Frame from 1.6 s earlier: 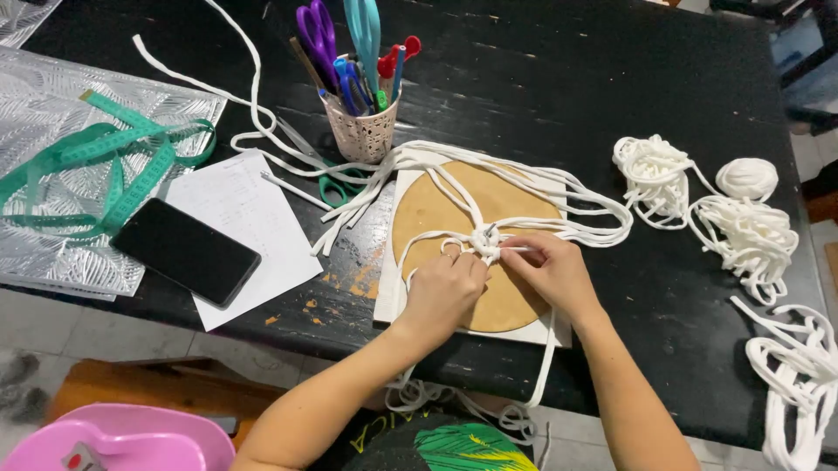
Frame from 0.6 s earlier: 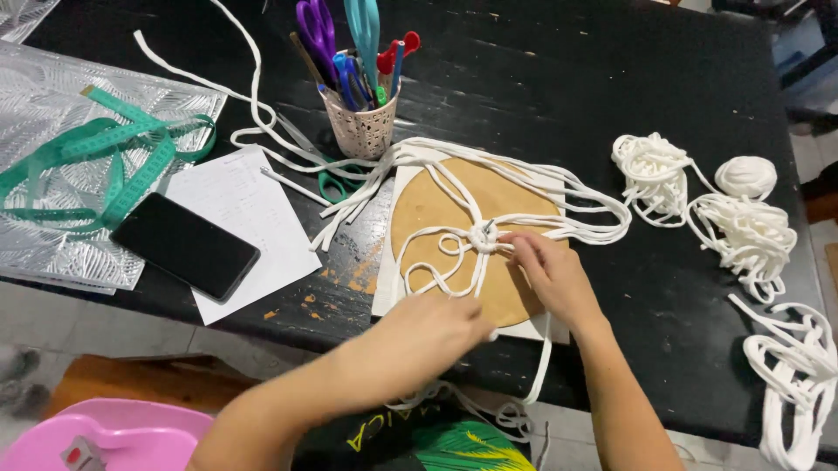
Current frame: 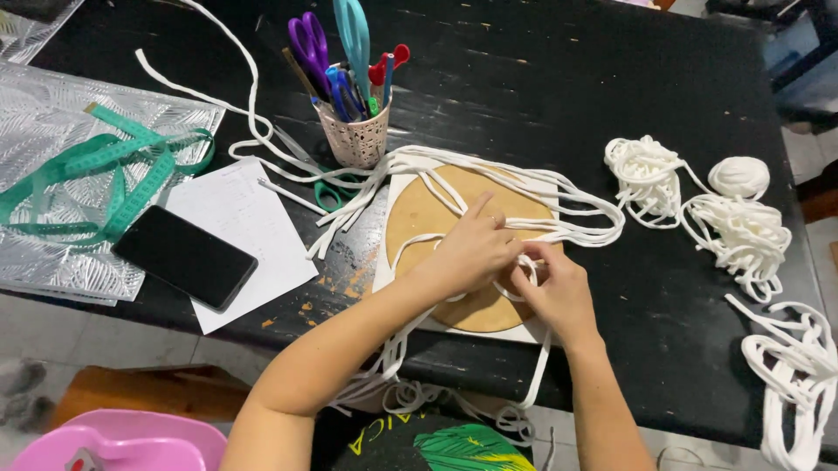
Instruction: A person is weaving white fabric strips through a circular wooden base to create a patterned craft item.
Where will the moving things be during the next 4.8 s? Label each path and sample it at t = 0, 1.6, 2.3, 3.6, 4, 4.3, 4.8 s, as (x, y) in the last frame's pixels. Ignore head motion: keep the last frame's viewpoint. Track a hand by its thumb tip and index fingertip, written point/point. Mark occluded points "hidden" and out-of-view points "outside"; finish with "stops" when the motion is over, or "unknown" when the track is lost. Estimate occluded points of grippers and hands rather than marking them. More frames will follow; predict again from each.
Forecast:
left hand: (509, 260)/(514, 248) (364, 470)/(365, 427) (459, 264)/(454, 258) (499, 276)/(482, 268) (491, 274)/(481, 270) (491, 288)/(479, 284) (483, 256)/(478, 237)
right hand: (513, 271)/(519, 249) (507, 256)/(506, 261) (529, 252)/(510, 254) (496, 257)/(499, 242) (496, 250)/(496, 238) (497, 253)/(497, 240) (490, 260)/(495, 251)

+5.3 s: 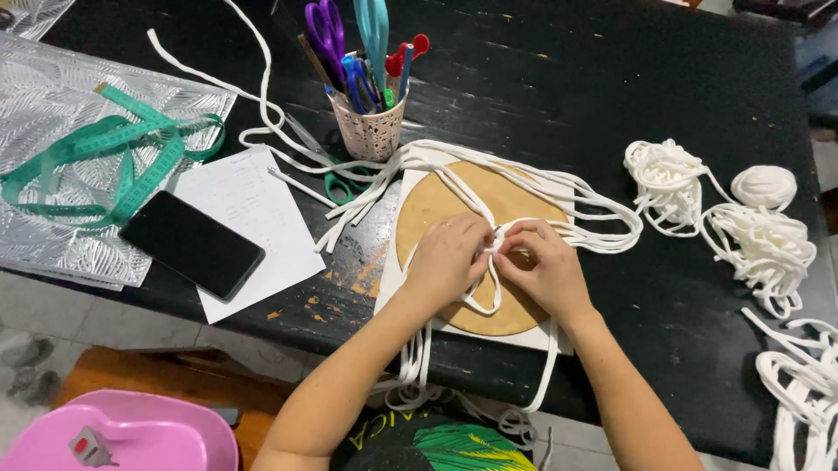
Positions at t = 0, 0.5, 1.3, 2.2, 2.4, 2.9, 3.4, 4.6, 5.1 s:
knotted white fabric strips: (495, 241) (492, 244) (487, 243) (490, 241) (491, 239) (493, 244) (480, 239) (480, 254) (483, 237)
left hand: (487, 256)/(490, 238) (484, 251)/(486, 230) (498, 306)/(478, 296) (497, 261)/(484, 241) (499, 258)/(483, 236) (491, 258)/(482, 237) (474, 272)/(470, 225) (294, 282)/(293, 251) (107, 23)/(92, 4)
right hand: (494, 257)/(501, 252) (497, 256)/(499, 249) (497, 253)/(499, 246) (503, 251)/(509, 247) (505, 252)/(507, 244) (508, 270)/(520, 254) (501, 286)/(511, 282) (499, 287)/(504, 252) (497, 287)/(504, 252)

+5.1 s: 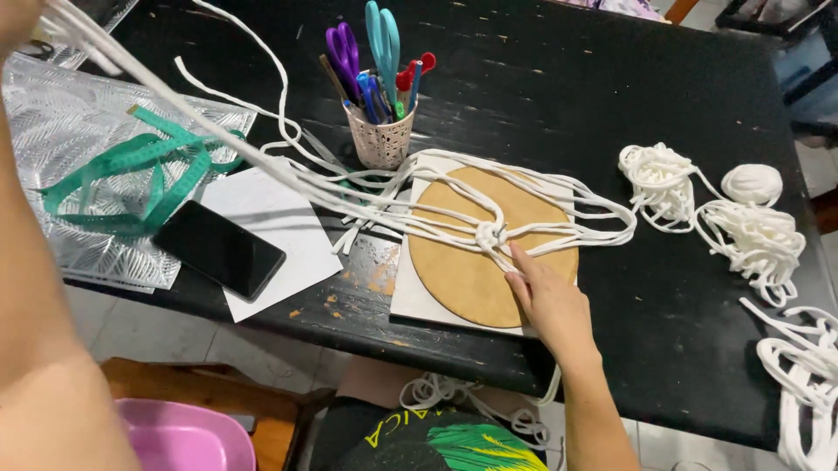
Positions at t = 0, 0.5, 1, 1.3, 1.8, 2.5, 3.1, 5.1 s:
knotted white fabric strips: (488, 237) (488, 233) (495, 233) (497, 231) (496, 226) (501, 232) stops
left hand: (147, 48)/(135, 33) (433, 239)/(442, 217) (489, 250)/(484, 228) (490, 251)/(489, 239) (516, 276)/(499, 269) (505, 262)/(517, 232) (508, 260)/(516, 233) (515, 275)/(515, 225)
right hand: (506, 273)/(511, 242) (510, 277)/(514, 244) (510, 272)/(509, 243) (510, 272)/(517, 256) (518, 337)/(516, 298) (576, 263)/(590, 244) (824, 271)/(817, 258) (810, 364)/(798, 317)

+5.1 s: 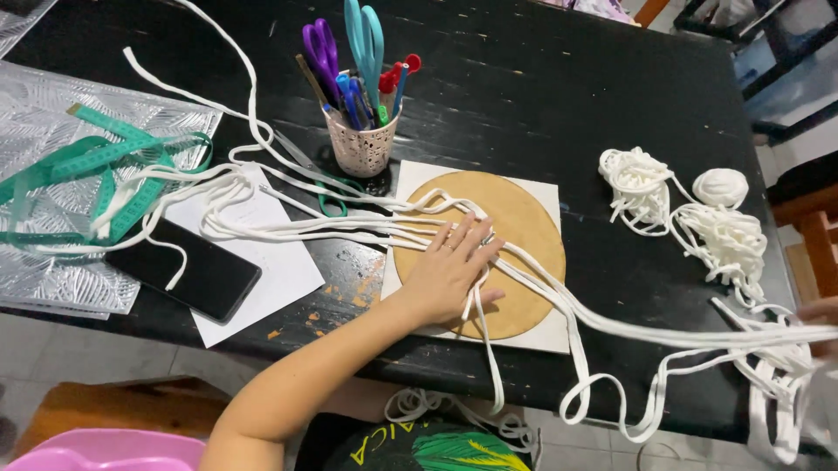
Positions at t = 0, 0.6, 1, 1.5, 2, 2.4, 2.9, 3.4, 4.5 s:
left hand: (502, 291)/(500, 238) (497, 368)/(500, 355) (462, 258)/(462, 243) (463, 257)/(455, 252) (462, 258)/(457, 248) (464, 256)/(449, 256) (463, 255)/(450, 255) (468, 262)/(459, 253) (489, 301)/(488, 280)
right hand: (772, 364)/(761, 320) (474, 285)/(496, 290) (481, 281)/(496, 283) (483, 258)/(487, 252) (472, 267)/(477, 256) (471, 260)/(482, 258) (471, 256)/(482, 255) (482, 265)/(490, 244) (517, 283)/(524, 276)

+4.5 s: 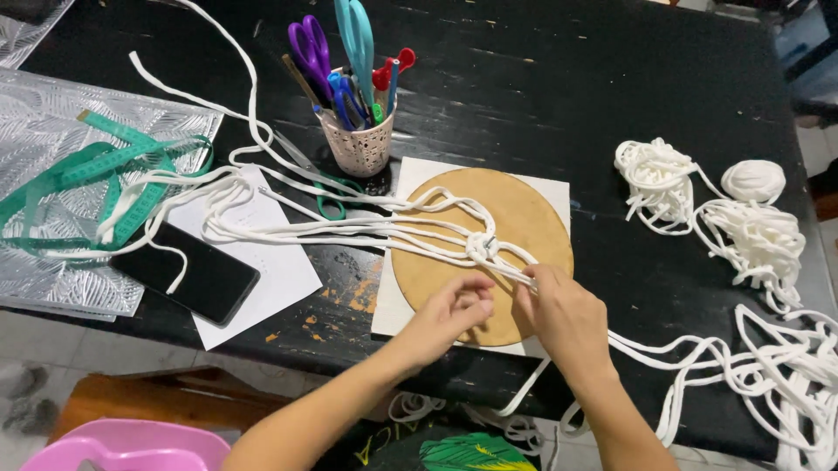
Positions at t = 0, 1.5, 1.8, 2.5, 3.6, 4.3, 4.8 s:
left hand: (490, 307)/(491, 284) (453, 381)/(463, 402) (297, 417)/(262, 426) (491, 276)/(491, 273) (481, 315)/(477, 298) (207, 381)/(176, 339) (476, 279)/(469, 262)
right hand: (524, 286)/(530, 279) (530, 269)/(517, 292) (534, 269)/(521, 290) (511, 284)/(514, 275) (505, 284)/(503, 279) (504, 284)/(500, 291) (522, 270)/(508, 268)

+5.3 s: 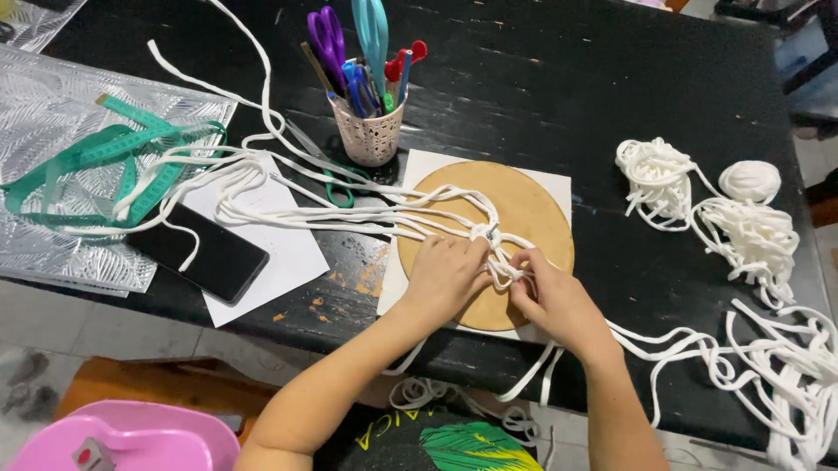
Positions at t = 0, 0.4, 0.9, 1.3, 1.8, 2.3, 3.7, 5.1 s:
left hand: (491, 282)/(481, 258) (480, 265)/(474, 257) (487, 264)/(477, 259) (481, 260)/(471, 256) (487, 261)/(472, 255) (483, 260)/(474, 254) (491, 261)/(487, 246) (439, 356)/(463, 350)
right hand: (512, 287)/(512, 267) (534, 277)/(525, 254) (544, 283)/(542, 280) (548, 292)/(554, 275) (516, 277)/(518, 269) (514, 263)/(507, 252) (500, 255)/(502, 248) (529, 242)/(501, 250)

